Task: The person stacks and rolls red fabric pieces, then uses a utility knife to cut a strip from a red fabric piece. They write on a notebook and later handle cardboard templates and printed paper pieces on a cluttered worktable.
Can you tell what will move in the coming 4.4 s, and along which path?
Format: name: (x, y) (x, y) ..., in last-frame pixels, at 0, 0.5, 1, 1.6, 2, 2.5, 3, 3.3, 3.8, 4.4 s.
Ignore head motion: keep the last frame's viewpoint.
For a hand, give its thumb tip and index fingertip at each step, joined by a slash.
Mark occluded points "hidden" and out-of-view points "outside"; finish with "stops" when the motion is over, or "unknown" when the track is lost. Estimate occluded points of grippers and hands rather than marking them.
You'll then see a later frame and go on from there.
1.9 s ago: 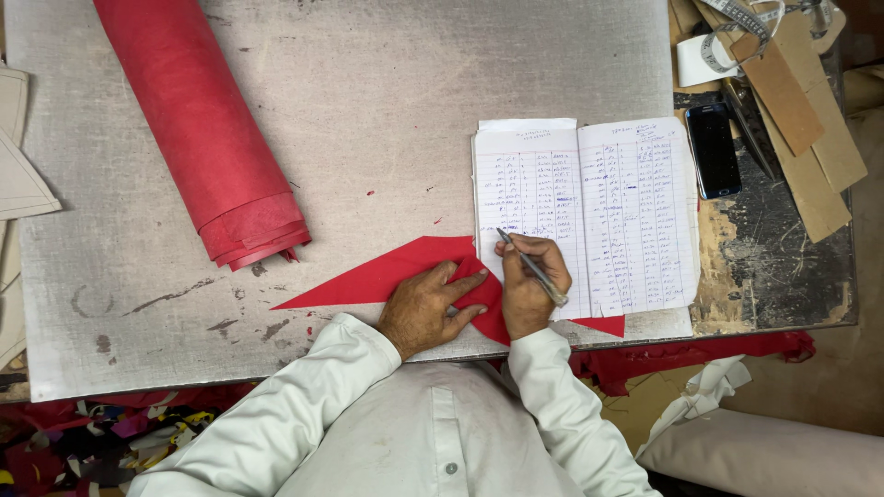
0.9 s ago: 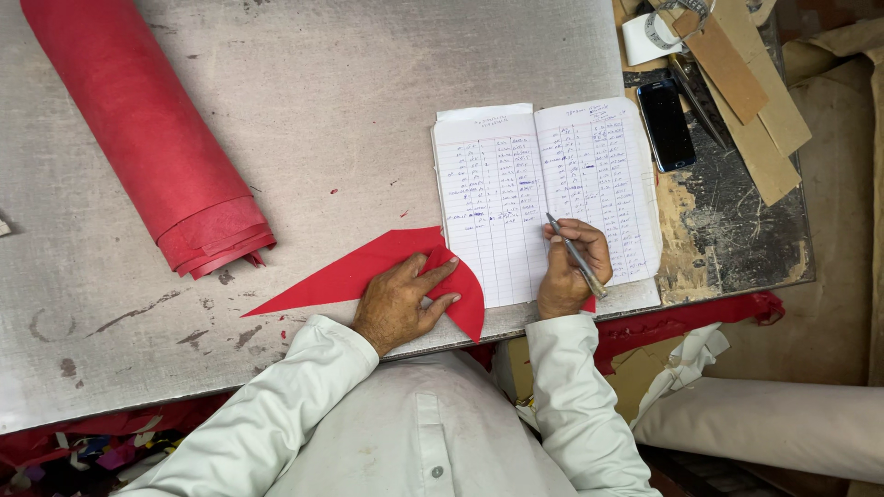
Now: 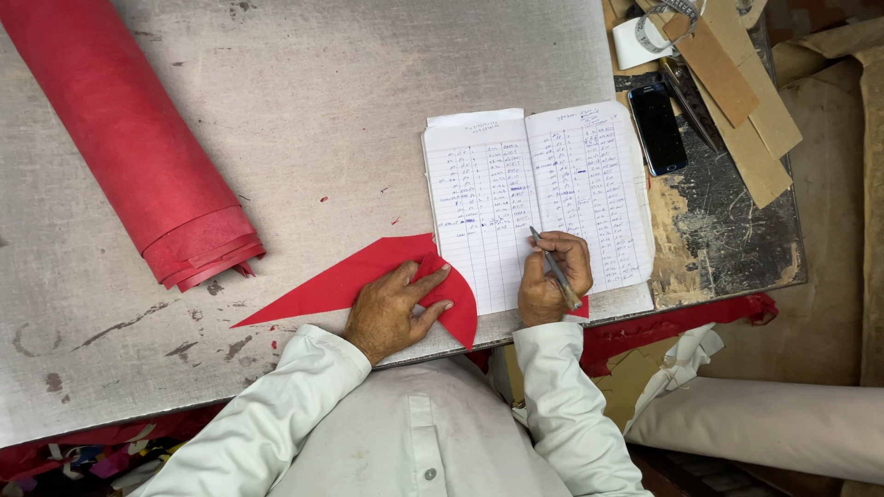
silver pen: (555, 269) (555, 270) (553, 268) (552, 267) (553, 266) (550, 263) (540, 242) (563, 237) (543, 225) (543, 225)
small curved red fabric piece: (447, 295) (448, 296) (448, 297) (448, 297) (448, 296) (447, 297) (447, 296) (447, 296) (428, 291) (105, 130)
left hand: (448, 307)/(444, 269) (447, 308)/(443, 270) (447, 308)/(442, 270) (446, 308)/(443, 268) (446, 308)/(442, 270) (447, 307)/(443, 269) (447, 308)/(443, 268) (446, 307)/(443, 270) (418, 293)/(401, 239) (156, 309)/(110, 292)
right hand: (541, 249)/(541, 246) (541, 251)/(539, 246) (539, 251)/(538, 246) (539, 251)/(537, 245) (539, 250)/(538, 244) (537, 245)/(536, 239) (529, 230)/(530, 216) (545, 229)/(540, 224) (449, 282)/(460, 240) (155, 103)/(156, 65)

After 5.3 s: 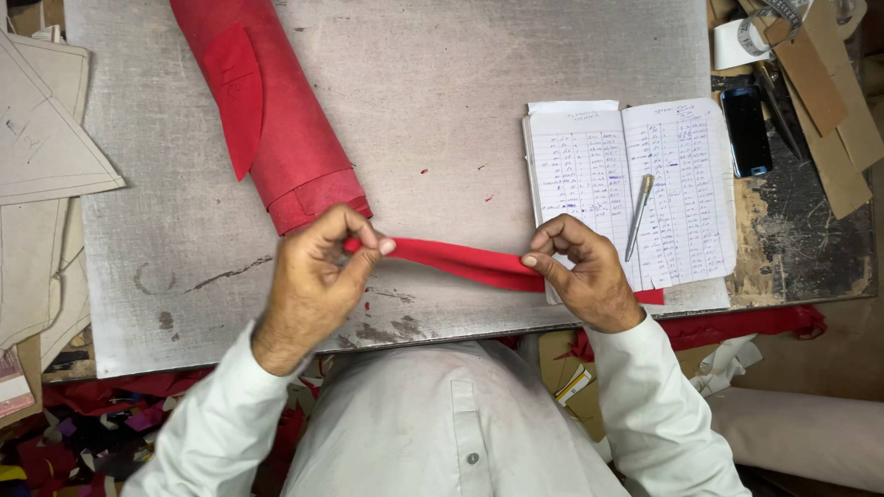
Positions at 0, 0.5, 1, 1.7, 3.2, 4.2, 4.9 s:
notebook with blue floral cover: (630, 196) (630, 196) (630, 196) (625, 198) (660, 198) (775, 191) (775, 191)
silver pen: (638, 217) (638, 217) (638, 217) (624, 232) hidden hidden hidden
long pointed red fabric piece: (477, 265) (446, 149) (424, 142) (423, 135) (423, 135) (420, 141) (649, 149)
teal utility knife: hidden hidden hidden hidden hidden (627, 160) outside
left hand: (391, 242)/(379, 245) outside outside (545, 297)/(552, 251) (545, 310)/(553, 286) outside (536, 247)/(531, 231)
right hand: (520, 262)/(530, 249) (493, 272)/(511, 256) (591, 247)/(609, 230) (613, 254)/(627, 241) (686, 255)/(690, 245) (627, 185)/(637, 164) (826, 28)/(825, 44)

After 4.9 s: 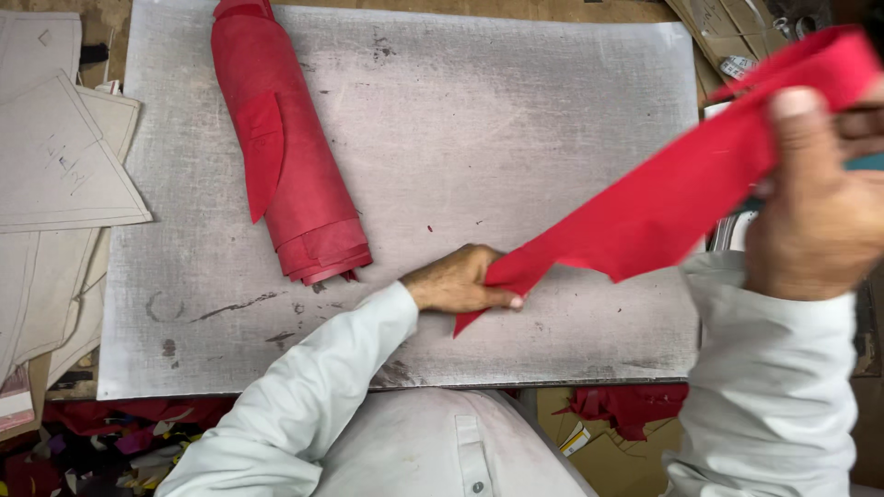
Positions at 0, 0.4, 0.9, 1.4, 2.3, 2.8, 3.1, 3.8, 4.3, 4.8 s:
long pointed red fabric piece: (635, 221) (557, 222) (525, 220) (529, 222) (529, 226) (531, 230) (525, 238) (527, 229) stops
thin red fabric strip: hidden hidden hidden hidden hidden hidden hidden hidden (527, 169) (536, 192)
teal utility knife: (865, 163) (662, 386) (656, 398) (534, 138) (496, 111) (514, 156) (525, 187) (570, 241) (541, 206) (556, 241)
left hand: (524, 306)/(522, 289) (464, 131)/(452, 118) (486, 102)/(483, 83) (466, 101)/(488, 67) (479, 109)/(499, 89) (478, 107)/(499, 89) (479, 107)/(499, 91) (519, 161)/(510, 152) (534, 147)/(518, 144) (535, 144)/(522, 140)
right hand: (781, 136)/(783, 148) (672, 328)/(681, 332) (638, 389)/(617, 363) (533, 145)/(528, 134) (487, 106)/(484, 95) (509, 151)/(505, 139) (522, 184)/(518, 170) (562, 232)/(564, 210) (535, 205)/(534, 186) (550, 240)/(549, 224)

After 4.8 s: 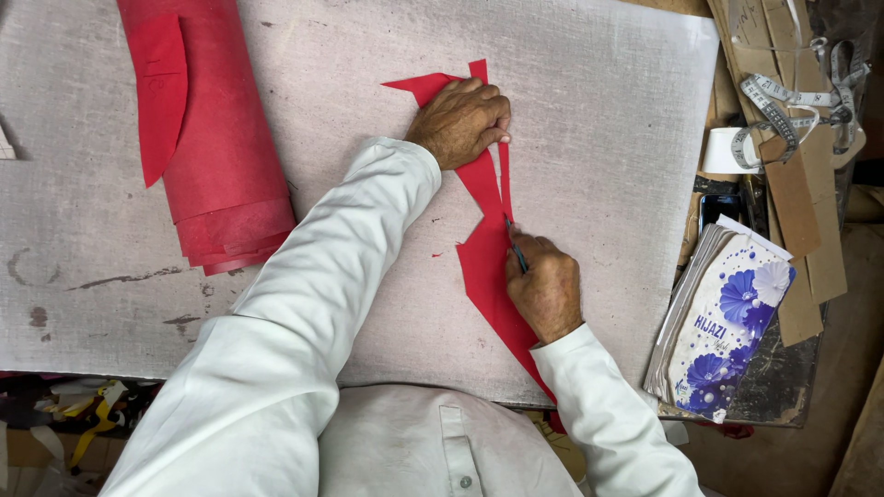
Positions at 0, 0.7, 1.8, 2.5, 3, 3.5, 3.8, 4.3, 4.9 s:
long pointed red fabric piece: (490, 228) (491, 219) (493, 223) (489, 220) (492, 228) (486, 221) (464, 189) (459, 173) (450, 173)
thin red fabric strip: (507, 193) (510, 224) (512, 222) (561, 268) (543, 252) (547, 250) (542, 185) (520, 185) (520, 185)
teal utility knife: (518, 253) (528, 312) (627, 370) (554, 371) (608, 364) (568, 243) (591, 182) (511, 306) (512, 326)
left hand: (516, 139)/(503, 131) (526, 257)/(517, 237) (530, 284)/(525, 271) (567, 278)/(554, 264) (546, 335)/(550, 291) (480, 271)/(476, 240) (450, 207)/(438, 183) (438, 180)/(422, 159) (420, 180)/(412, 173)
right hand: (513, 250)/(514, 232) (525, 312)/(527, 287) (622, 386)/(633, 361) (560, 394)/(561, 368) (603, 380)/(616, 355) (553, 256)/(575, 219) (571, 194)/(599, 162) (505, 303)/(509, 272) (515, 330)/(514, 315)

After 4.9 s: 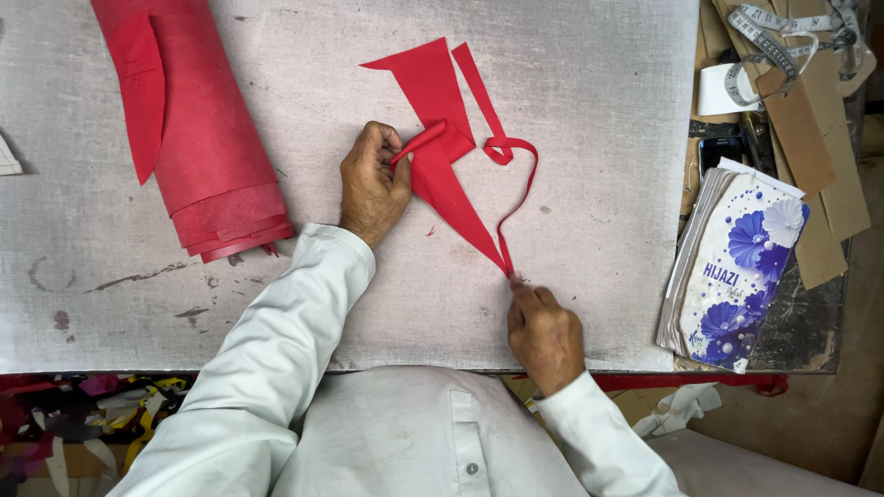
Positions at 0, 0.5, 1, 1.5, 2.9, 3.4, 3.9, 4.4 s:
roll of red fabric: (184, 99) (184, 99) (184, 99) (184, 99) (350, 281) (437, 292) (441, 280) (441, 280)
small curved red fabric piece: (141, 94) (141, 94) (141, 94) (141, 94) (291, 398) (418, 331) (423, 347) (423, 347)
long pointed red fabric piece: (437, 145) (363, 131) (357, 139) stops
thin red fabric strip: (506, 148) (506, 148) (457, 306) (427, 300) (507, 270) (507, 270) (498, 272) (359, 322)
teal utility knife: (517, 293) (601, 203) (607, 191) stops
left hand: (407, 155)/(398, 147) (360, 174)/(347, 158) (436, 323)/(445, 323) (327, 319)/(318, 314) (399, 353)/(395, 242) (450, 309)/(409, 264) (359, 299)/(361, 293) (346, 314)/(349, 308)
right hand: (519, 296)/(517, 281) (578, 198)/(594, 179) (476, 315)/(471, 322) (517, 288)/(515, 285) (432, 376)/(483, 249) (483, 310)/(501, 258) (559, 237)/(564, 235) (543, 303)/(528, 302)

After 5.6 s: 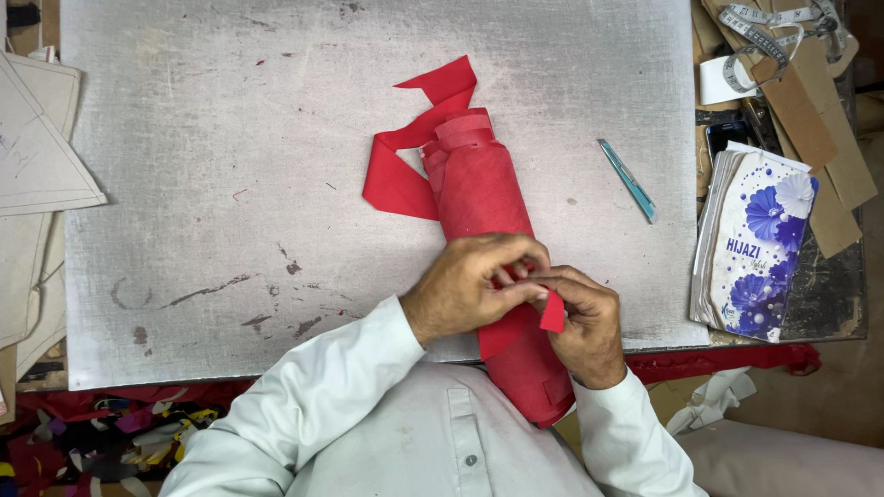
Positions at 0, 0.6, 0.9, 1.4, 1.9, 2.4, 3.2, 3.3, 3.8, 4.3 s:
thin red fabric strip: (550, 304) (543, 304) (535, 291) (523, 272) (525, 269) (514, 269) (541, 255) (538, 256) (550, 265) (541, 259)
left hand: (534, 286)/(539, 262) (515, 296)/(530, 273) (495, 298)/(498, 284) (514, 287)/(515, 287) (508, 270)/(511, 276) (467, 276)/(464, 278) (525, 265)/(510, 231) (523, 266)/(509, 228) (534, 267)/(509, 230) (531, 271)/(508, 236)
right hand: (530, 292)/(524, 280) (531, 308)/(532, 296) (559, 302)/(549, 295) (518, 271)/(513, 259) (540, 285)/(528, 267) (564, 279)/(560, 275) (534, 283)/(529, 276) (536, 280)/(532, 270) (548, 309)/(552, 304) (545, 257)/(548, 248)

